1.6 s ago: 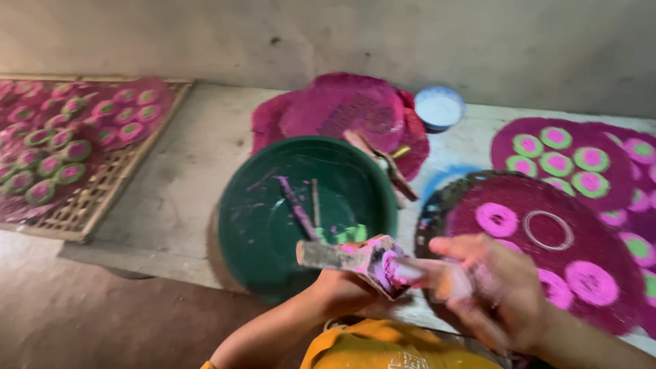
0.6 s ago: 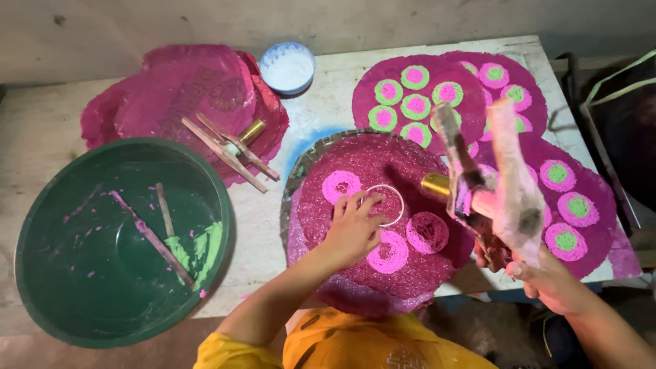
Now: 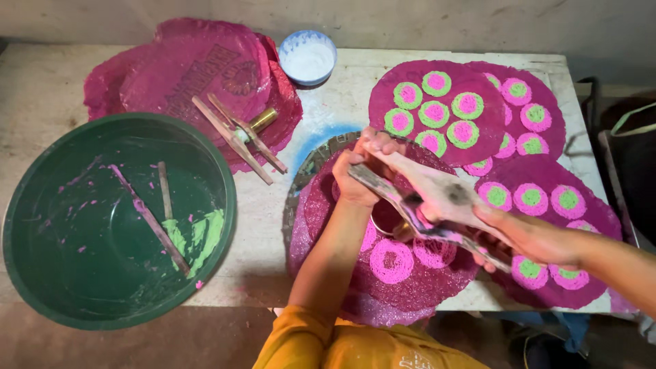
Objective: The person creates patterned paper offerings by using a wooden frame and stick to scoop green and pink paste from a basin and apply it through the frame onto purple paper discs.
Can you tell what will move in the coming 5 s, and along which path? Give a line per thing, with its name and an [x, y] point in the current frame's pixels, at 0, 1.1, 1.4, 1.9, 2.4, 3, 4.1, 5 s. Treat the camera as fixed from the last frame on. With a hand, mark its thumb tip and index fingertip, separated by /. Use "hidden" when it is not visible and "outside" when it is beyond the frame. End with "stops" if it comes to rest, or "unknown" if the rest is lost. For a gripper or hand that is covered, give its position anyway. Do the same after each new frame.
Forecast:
pink-stained wooden dough press with brass nozzle: [430, 205] [405, 197] [413, 178] [442, 169] [525, 172] [584, 245] [451, 176] [461, 162]
white ring mold: [388, 217] [388, 217] [388, 217] [393, 209] [400, 206] [408, 201] [442, 198] [442, 198]
left hand: [356, 154]/[366, 143] [335, 143]/[343, 143] [341, 120]/[362, 120] [378, 157]/[382, 158] [386, 207]/[393, 191] [413, 227]/[402, 168] [374, 121]/[393, 134] [386, 117]/[404, 131]
right hand: [481, 209]/[466, 240] [439, 206]/[456, 248] [453, 190]/[464, 226] [484, 179]/[484, 216] [564, 223]/[501, 216] [610, 315]/[545, 269] [483, 181]/[501, 223] [492, 166]/[508, 193]

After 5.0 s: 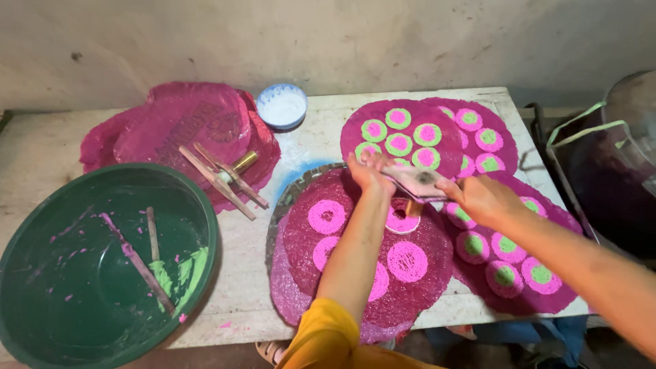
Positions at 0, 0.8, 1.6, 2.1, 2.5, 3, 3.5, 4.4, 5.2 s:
pink-stained wooden dough press with brass nozzle: [415, 184] [467, 174] [346, 363] [246, 357] [261, 307] [255, 286] [267, 284] [258, 273] [170, 273]
white ring mold: [402, 217] [398, 214] [345, 188] stops
left hand: [347, 153]/[364, 163] [402, 236]/[386, 182] outside/[361, 333] [216, 358]/[239, 338] [224, 342]/[245, 333] [239, 326]/[246, 320] [248, 322]/[255, 317] [248, 308]/[253, 305] [184, 305]/[189, 288]
right hand: [440, 185]/[461, 208] [501, 215]/[473, 231] outside/[394, 341] outside [323, 259]/[305, 250] [335, 311]/[285, 330] [304, 304]/[299, 318] [319, 297]/[276, 290] [410, 224]/[408, 214]

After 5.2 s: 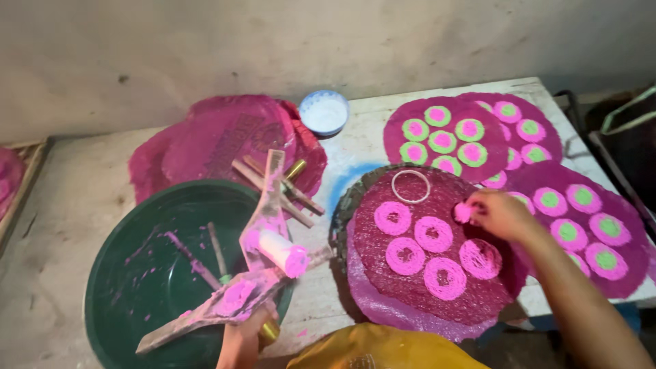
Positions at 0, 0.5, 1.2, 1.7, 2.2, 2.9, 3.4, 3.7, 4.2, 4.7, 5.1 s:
pink-stained wooden dough press with brass nozzle: [251, 277] [258, 283] [83, 367] [35, 358] [56, 304] [104, 314] outside [112, 325] [355, 309] [441, 296] [526, 273]
long wooden stick with pink paste: [195, 261] [195, 261] [195, 261] [214, 234] [170, 280] [178, 281] [270, 192] [221, 249] [226, 270] stops
round dark basket tray topped with purple mesh discs: [425, 249] [425, 249] [425, 249] [425, 249] [425, 249] [425, 249] [425, 249] [425, 249] [425, 249] [425, 249] [412, 242]
left hand: [268, 306]/[269, 290] [269, 284]/[240, 259] [112, 350]/[89, 341] [61, 338]/outside [80, 307]/[40, 295] [131, 316]/[97, 292] outside/[42, 362] [153, 339]/[158, 315] [355, 338]/[354, 302] [448, 328]/[457, 315] [366, 184]/[364, 172]
right hand: [470, 216]/[466, 206] [314, 283]/[275, 274] [198, 273]/[180, 271] [227, 259]/[218, 255] [195, 299]/[175, 281] [147, 315]/[138, 310] [287, 212]/[271, 204] [249, 246]/[237, 239] [415, 303]/[379, 246] [460, 327]/[449, 273] [540, 320]/[497, 297]

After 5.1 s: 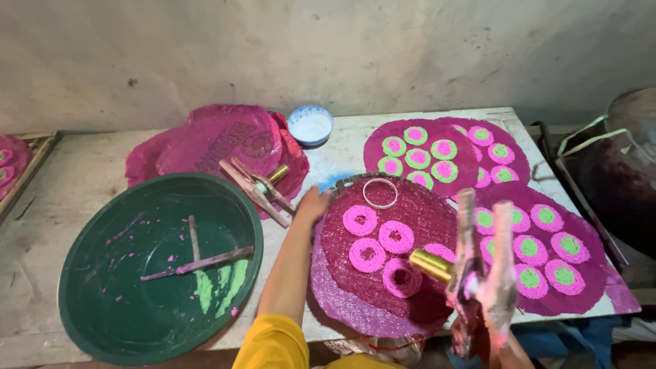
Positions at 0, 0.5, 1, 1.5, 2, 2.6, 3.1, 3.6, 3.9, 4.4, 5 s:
pink-stained wooden dough press with brass nozzle: [480, 282] [436, 250] [349, 233] [332, 231] [325, 228] [396, 205] [506, 250] [438, 232] [363, 203] [368, 199] [388, 179]
white ring mold: [380, 193] [380, 193] [380, 193] [380, 193] [380, 193] [339, 253] [350, 217] [354, 225] stops
left hand: [342, 193]/[343, 183] [319, 279]/[294, 253] [263, 192]/[284, 199] [259, 209]/[275, 218] [253, 199]/[268, 210] [338, 246]/[323, 213] [357, 239]/[338, 193] [359, 207]/[356, 182] [307, 166]/[317, 180] [315, 172]/[321, 184] [335, 196]/[331, 195]
right hand: [487, 326]/[454, 306] [469, 286]/[434, 286] [384, 228]/[406, 266] [360, 232]/[391, 256] [349, 231]/[372, 245] [429, 211]/[429, 236] [538, 289]/[486, 290] [468, 255]/[453, 277] [391, 202]/[408, 223] [388, 196]/[405, 209] [409, 194]/[418, 206]

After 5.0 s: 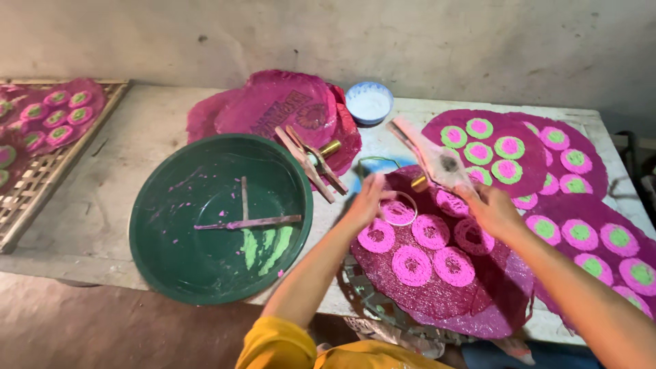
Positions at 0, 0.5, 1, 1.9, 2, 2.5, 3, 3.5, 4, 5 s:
pink-stained wooden dough press with brass nozzle: [441, 169] [325, 341] [226, 360] [134, 256] [125, 264] [136, 226] [137, 211] [140, 216] [153, 224] [182, 230]
long wooden stick with pink paste: [248, 223] [248, 223] [248, 223] [258, 217] [254, 180] [332, 148] stops
wooden spatula with green paste: [246, 219] [246, 219] [246, 219] [246, 219] [246, 219] [246, 219] [290, 222] [253, 286] [215, 215] [185, 249]
left hand: [382, 178]/[375, 176] [322, 282]/[324, 260] [218, 367]/[237, 346] [153, 273]/[156, 260] [146, 278]/[151, 267] [156, 239]/[150, 227] [149, 220]/[144, 212] [155, 218]/[147, 212] [176, 229]/[160, 203] [195, 243]/[189, 217]
right hand: [462, 189]/[468, 202] [362, 355]/[351, 314] outside/[246, 362] [262, 219]/[255, 212] [273, 194]/[267, 192] [250, 211]/[240, 207] [307, 224]/[318, 224] [280, 290]/[271, 283] [255, 216]/[251, 222] [197, 244]/[186, 232]

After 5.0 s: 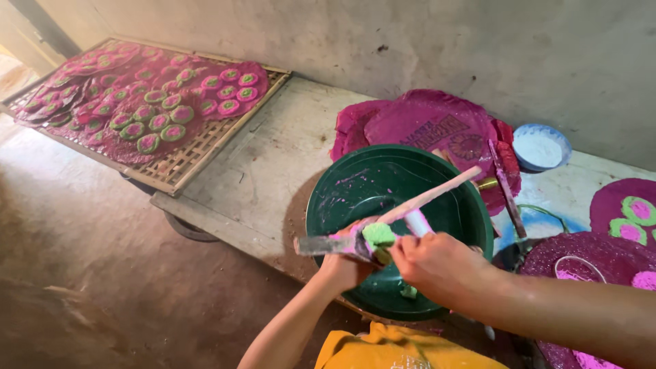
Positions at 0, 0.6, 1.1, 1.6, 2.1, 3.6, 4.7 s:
pink-stained wooden dough press with brass nozzle: [377, 234] [359, 220] [335, 188] [334, 172] [564, 321] outside [589, 278]
wooden spatula with green paste: [415, 261] [404, 241] [384, 253] [415, 259] [445, 252] stops
left hand: [389, 252]/[385, 223] [372, 228]/[364, 208] [348, 198]/[325, 163] [350, 185]/[346, 172] [516, 353]/[533, 327] [575, 238]/[637, 229] [522, 199]/[538, 212]
right hand: [421, 259]/[408, 243] [439, 258]/[430, 243] [408, 264]/[398, 236] [433, 278]/[420, 259] outside/[616, 250] outside [632, 311]/[619, 341]

